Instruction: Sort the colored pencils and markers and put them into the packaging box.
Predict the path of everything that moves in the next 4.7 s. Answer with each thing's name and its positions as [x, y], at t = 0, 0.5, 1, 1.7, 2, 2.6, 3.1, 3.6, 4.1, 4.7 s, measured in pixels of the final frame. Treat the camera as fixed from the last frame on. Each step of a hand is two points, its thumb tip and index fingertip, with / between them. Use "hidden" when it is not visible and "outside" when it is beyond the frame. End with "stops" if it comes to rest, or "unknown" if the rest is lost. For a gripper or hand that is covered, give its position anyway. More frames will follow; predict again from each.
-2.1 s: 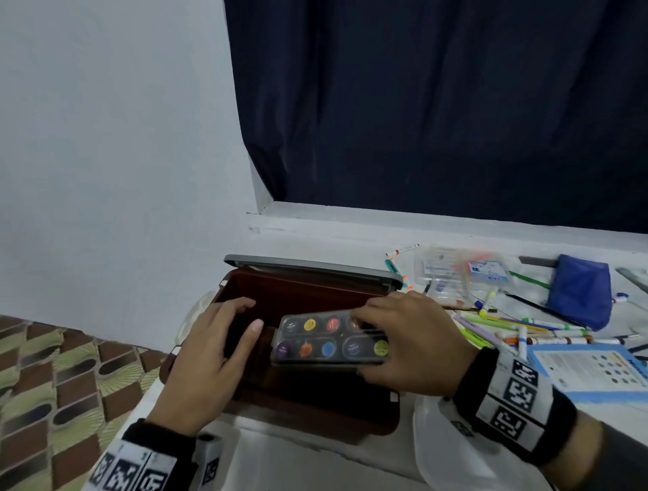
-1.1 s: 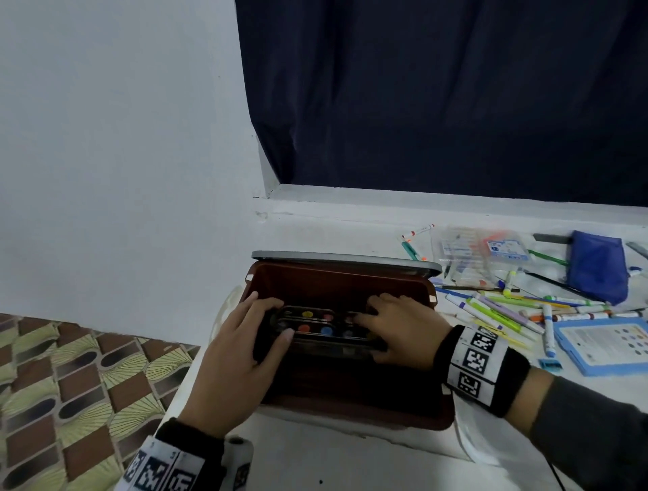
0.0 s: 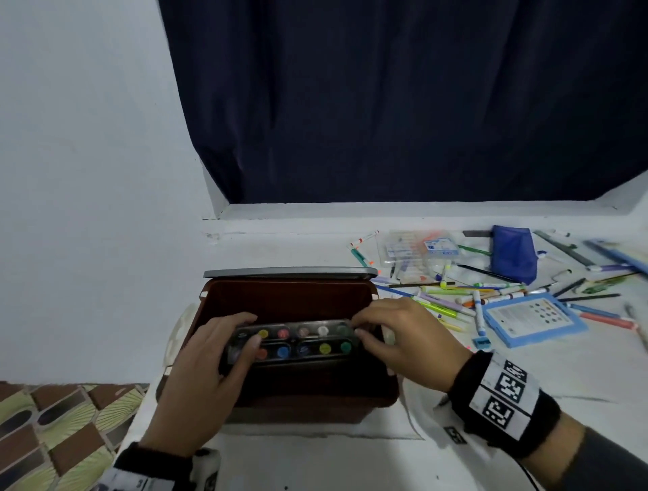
clear ribbed plastic tray: [407, 253] [407, 253] [407, 253] [405, 244] [420, 244] [622, 298] outside [607, 361] [610, 411] [624, 419]
red and blue water colour package: hidden hidden outside outside outside outside outside outside outside [619, 365]
pale translucent pen: hidden [636, 323] [636, 323] [636, 323] [636, 323] [636, 323] [636, 323] outside outside hidden
left hand: [256, 343]/[258, 321] [443, 340]/[438, 319] [500, 281]/[488, 270] [440, 278]/[415, 260] [449, 275]/[431, 259] [642, 334]/outside outside [598, 383]/[634, 374] [622, 438]/[605, 392] outside/[593, 391]
right hand: [358, 330]/[352, 328] [522, 345]/[513, 341] [548, 330]/[532, 315] [528, 307]/[519, 304] [550, 297]/[541, 296] outside outside outside outside outside/[630, 325]

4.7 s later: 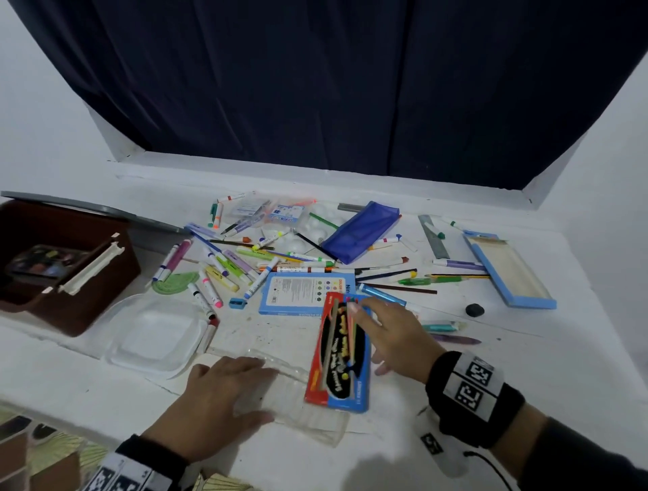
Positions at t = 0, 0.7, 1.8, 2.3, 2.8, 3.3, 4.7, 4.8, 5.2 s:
clear ribbed plastic tray: [289, 397] [296, 401] [312, 402] [305, 400] stops
red and blue water colour package: [340, 351] [326, 346] [306, 345] [306, 343] [305, 343] [304, 342] [311, 341] stops
red crayon with white wrapper: [208, 335] [208, 335] [208, 335] [208, 335] [208, 335] [224, 334] [277, 298] [274, 300] [252, 336]
left hand: [271, 417]/[278, 364] [260, 424]/[265, 369] [277, 421]/[278, 375] [214, 331]/[217, 316] [214, 325]/[209, 306] [219, 327]/[214, 316] [280, 296]/[283, 294] [275, 301]/[281, 295] [252, 341]/[255, 333]
right hand: [352, 305]/[354, 312] [342, 360]/[308, 322] [315, 346]/[299, 320] [315, 348]/[306, 314] [312, 355]/[304, 320] [315, 353]/[306, 319] [423, 273]/[407, 268] [422, 271]/[408, 268] [373, 300]/[370, 296]

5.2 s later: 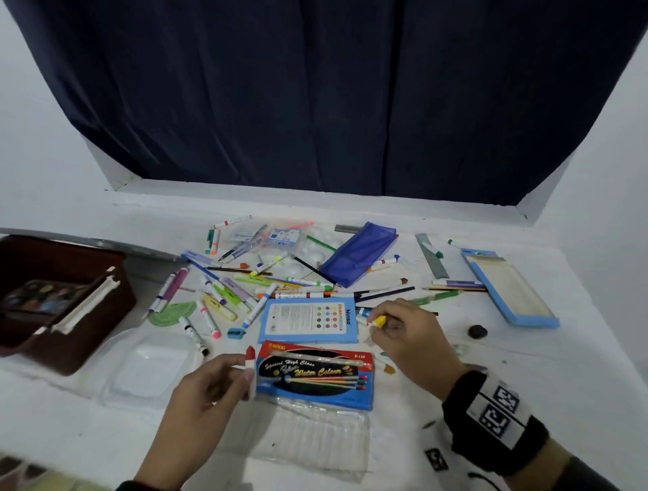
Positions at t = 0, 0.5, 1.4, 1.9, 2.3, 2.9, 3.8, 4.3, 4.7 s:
red crayon with white wrapper: [250, 371] [245, 407] [247, 415] [250, 420] [252, 425] stops
yellow crayon with white wrapper: [379, 322] [281, 405] [262, 414] [256, 423] stops
light green crayon with white wrapper: hidden hidden hidden hidden [306, 292] [306, 292] [322, 286] [309, 277] [259, 385]
ochre crayon with white wrapper: hidden hidden hidden hidden hidden hidden [373, 309] [349, 320] [294, 392]
left hand: [250, 378]/[253, 369] [251, 412]/[234, 414] [246, 426]/[255, 392] [242, 426]/[254, 394] [295, 390]/[308, 361] [296, 377]/[298, 368] [319, 283]/[323, 283] [309, 276]/[316, 275] [257, 389]/[270, 384]
right hand: [373, 328]/[370, 325] [275, 405]/[267, 394] [243, 424]/[256, 400] [254, 409]/[258, 401] [377, 358]/[373, 353] [379, 349]/[377, 344] [375, 297]/[374, 290] [350, 308]/[351, 304] [293, 376]/[297, 372]

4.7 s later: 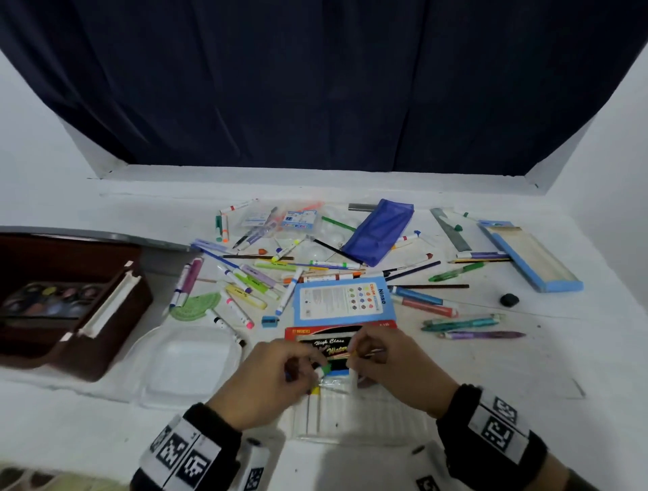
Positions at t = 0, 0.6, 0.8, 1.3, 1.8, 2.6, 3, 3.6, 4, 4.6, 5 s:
light green crayon with white wrapper: [320, 371] [324, 397] [323, 401] stops
ochre crayon with white wrapper: [353, 375] [337, 394] [337, 391] [333, 396] [334, 401] stops
brown crayon with white wrapper: [420, 257] [420, 257] [420, 257] [420, 257] [420, 257] [420, 257] [420, 257] [420, 257] [423, 258] [415, 223] [389, 332]
blue crayon with white wrapper: [410, 235] [410, 235] [410, 235] [410, 235] [410, 235] [410, 235] [410, 235] [410, 235] [421, 235] [448, 226] [448, 313]
left hand: [316, 375]/[329, 369] [324, 395]/[327, 392] [327, 410]/[328, 383] [322, 417]/[324, 381] [324, 417]/[324, 380] [322, 409]/[327, 380] [398, 349]/[396, 349] [429, 246]/[417, 241] [428, 248]/[414, 244] [421, 234]/[425, 202] [399, 345]/[391, 315]
right hand: [350, 359]/[353, 354] [333, 394]/[333, 378] [329, 399]/[332, 378] [319, 417]/[325, 375] [317, 412]/[330, 388] [340, 380]/[348, 363] [425, 329]/[429, 327] [451, 236]/[446, 236] [431, 236]/[429, 233] [455, 240]/[440, 217] [444, 333]/[437, 297]

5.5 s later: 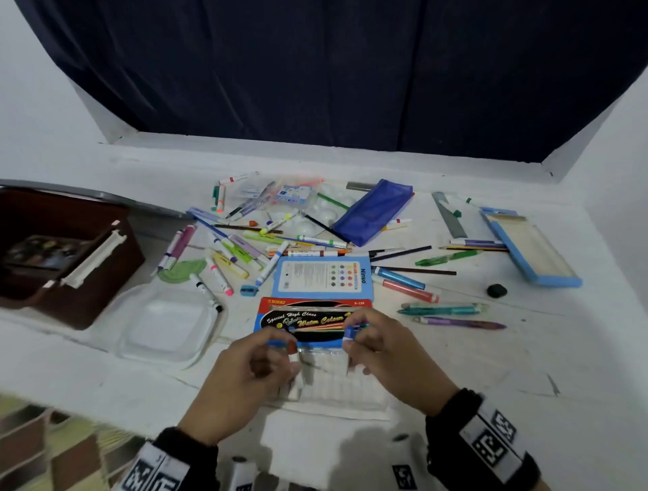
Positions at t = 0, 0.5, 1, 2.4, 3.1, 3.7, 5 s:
brown crayon with white wrapper: [294, 359] [303, 367] [304, 376] [297, 362] hidden hidden hidden
blue crayon with white wrapper: [347, 346] [315, 365] [314, 376] [307, 362] hidden hidden hidden
orange crayon with white wrapper: [249, 221] [249, 221] [249, 221] [249, 221] [249, 221] [248, 207] [320, 360]
violet crayon with white wrapper: [270, 218] [270, 218] [270, 218] [270, 218] [270, 218] [261, 213] [346, 352]
left hand: [299, 366]/[297, 346] [312, 370]/[314, 347] [313, 381]/[315, 345] [267, 252]/[262, 253] [251, 219]/[246, 218] [247, 206]/[243, 200] [337, 366]/[321, 352]
right hand: [346, 341]/[347, 333] [317, 360]/[317, 350] [310, 371]/[312, 355] [299, 259]/[312, 268] [272, 202]/[260, 211] [272, 206]/[260, 208] [341, 347]/[350, 345]

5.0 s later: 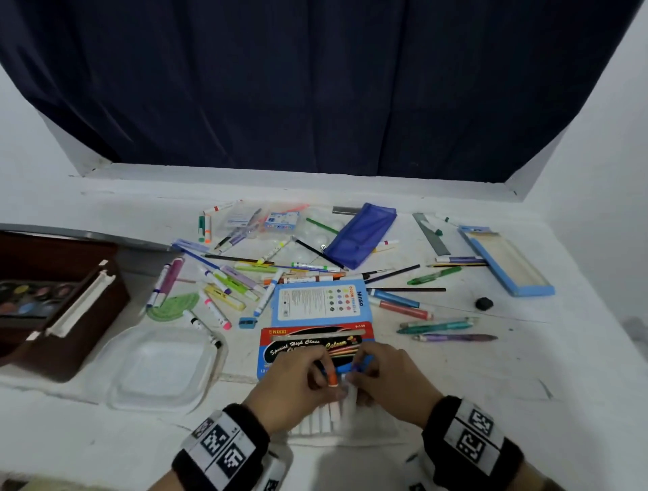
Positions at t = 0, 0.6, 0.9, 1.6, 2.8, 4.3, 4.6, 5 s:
orange crayon with white wrapper: [333, 390] [333, 393] [335, 403] [335, 401] [328, 404] stops
violet crayon with white wrapper: [355, 379] [346, 391] [347, 405] [346, 407] [339, 402] stops
dark green crayon with white wrapper: [433, 228] [433, 228] [433, 228] [433, 228] [433, 228] [430, 229] [431, 221] [408, 301]
blue pencil pouch: [360, 235] [360, 235] [360, 235] [360, 235] [360, 235] [379, 232] [380, 228] [384, 229]
left hand: [349, 394]/[332, 382] [349, 412]/[335, 378] [350, 420]/[338, 383] [349, 421]/[335, 386] [363, 372]/[346, 361] [362, 259]/[359, 256] [361, 243]/[371, 236] [359, 273]/[363, 265]
right hand: [349, 374]/[359, 371] [339, 382]/[350, 375] [337, 397]/[348, 387] [337, 404]/[344, 390] [369, 351]/[361, 345] [430, 230]/[426, 232] [437, 224]/[430, 222] [409, 297]/[404, 295]

